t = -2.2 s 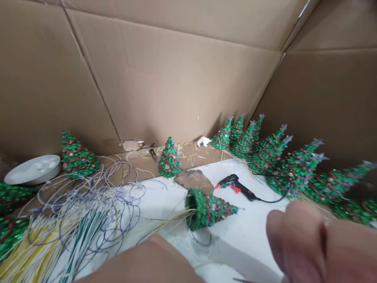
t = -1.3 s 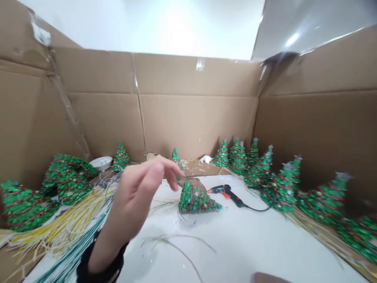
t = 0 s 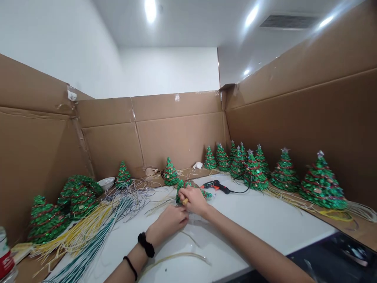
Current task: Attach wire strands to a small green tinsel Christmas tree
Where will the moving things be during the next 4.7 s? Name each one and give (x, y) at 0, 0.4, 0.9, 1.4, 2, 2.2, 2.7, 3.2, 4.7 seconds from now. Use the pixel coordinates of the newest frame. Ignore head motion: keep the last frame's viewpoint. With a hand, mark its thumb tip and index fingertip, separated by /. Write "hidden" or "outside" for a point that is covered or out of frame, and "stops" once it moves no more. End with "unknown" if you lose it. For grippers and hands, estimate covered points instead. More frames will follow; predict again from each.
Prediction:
pale yellow wire strand: hidden (179, 187) (181, 186) (182, 190) (179, 189) (180, 189) (181, 190) (187, 187) (175, 197)
small wooden-handled tool: (185, 202) (202, 187) hidden hidden hidden hidden hidden hidden (183, 203)
right hand: (183, 197)/(182, 200) (195, 178)/(191, 179) (188, 179)/(189, 186) (186, 181)/(190, 191) (182, 185)/(179, 187) (182, 184)/(179, 192) (184, 183)/(178, 175) (199, 171)/(196, 164) (179, 195)/(181, 198)

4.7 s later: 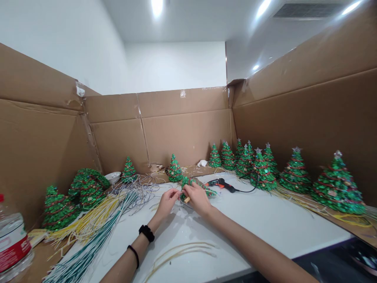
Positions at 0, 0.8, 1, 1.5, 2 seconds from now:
small wooden-handled tool: (187, 200) (191, 194) (212, 174) (200, 188) (197, 190)
left hand: (181, 191)/(181, 197) (178, 190)/(178, 198) (181, 193)/(181, 198) (176, 197)/(177, 204) (180, 191)/(183, 186)
right hand: (184, 191)/(185, 194) (187, 184)/(187, 187) (205, 168)/(204, 172) (196, 187)/(196, 189) (197, 187)/(197, 187)

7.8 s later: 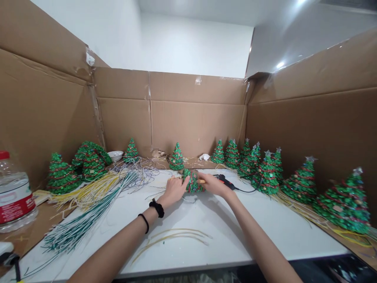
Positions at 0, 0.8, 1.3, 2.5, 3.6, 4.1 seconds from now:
left hand: (189, 177)/(184, 190) (171, 183)/(174, 186) (173, 184)/(173, 189) (176, 183)/(177, 188) (168, 186)/(175, 185) (182, 180)/(183, 184)

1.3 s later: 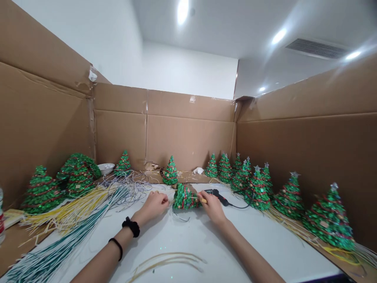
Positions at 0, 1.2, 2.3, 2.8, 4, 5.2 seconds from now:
black and orange glue gun: (217, 195) (217, 195) (217, 195) (217, 195) (215, 192) (202, 187)
small wooden-handled tool: (203, 200) (200, 203) (196, 196) (197, 199) (218, 196) (215, 194)
left hand: (167, 201)/(166, 206) (170, 200)/(171, 206) (162, 203)/(169, 202) (176, 197)/(178, 201) (186, 198)/(186, 198) (185, 205)/(184, 207)
right hand: (199, 195)/(200, 202) (196, 197)/(195, 202) (196, 196)/(195, 199) (196, 198)/(194, 199) (216, 192)/(219, 192) (208, 193)/(207, 186)

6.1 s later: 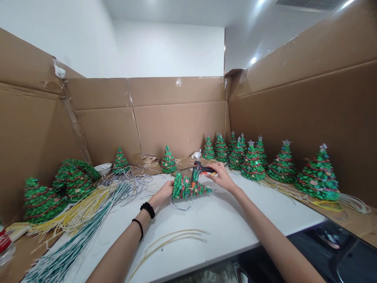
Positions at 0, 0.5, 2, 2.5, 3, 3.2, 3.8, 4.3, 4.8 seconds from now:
black and orange glue gun: (199, 169) (199, 168) (200, 173) (209, 174) (214, 176) stops
small wooden-handled tool: (213, 175) (214, 174) (214, 176) (207, 177) (200, 179) (196, 181) stops
left hand: (184, 189)/(184, 191) (185, 189)/(185, 191) (184, 189)/(185, 191) (185, 189)/(186, 190) (185, 188)/(186, 188) (184, 187)/(186, 187) (183, 186)/(185, 185) stops
right hand: (205, 174)/(204, 168) (205, 173)/(204, 167) (206, 175)/(205, 169) (211, 174)/(216, 173) (195, 176)/(193, 175) (190, 182)/(186, 178) (189, 182)/(186, 177) (189, 182)/(187, 177) (186, 181)/(188, 178)

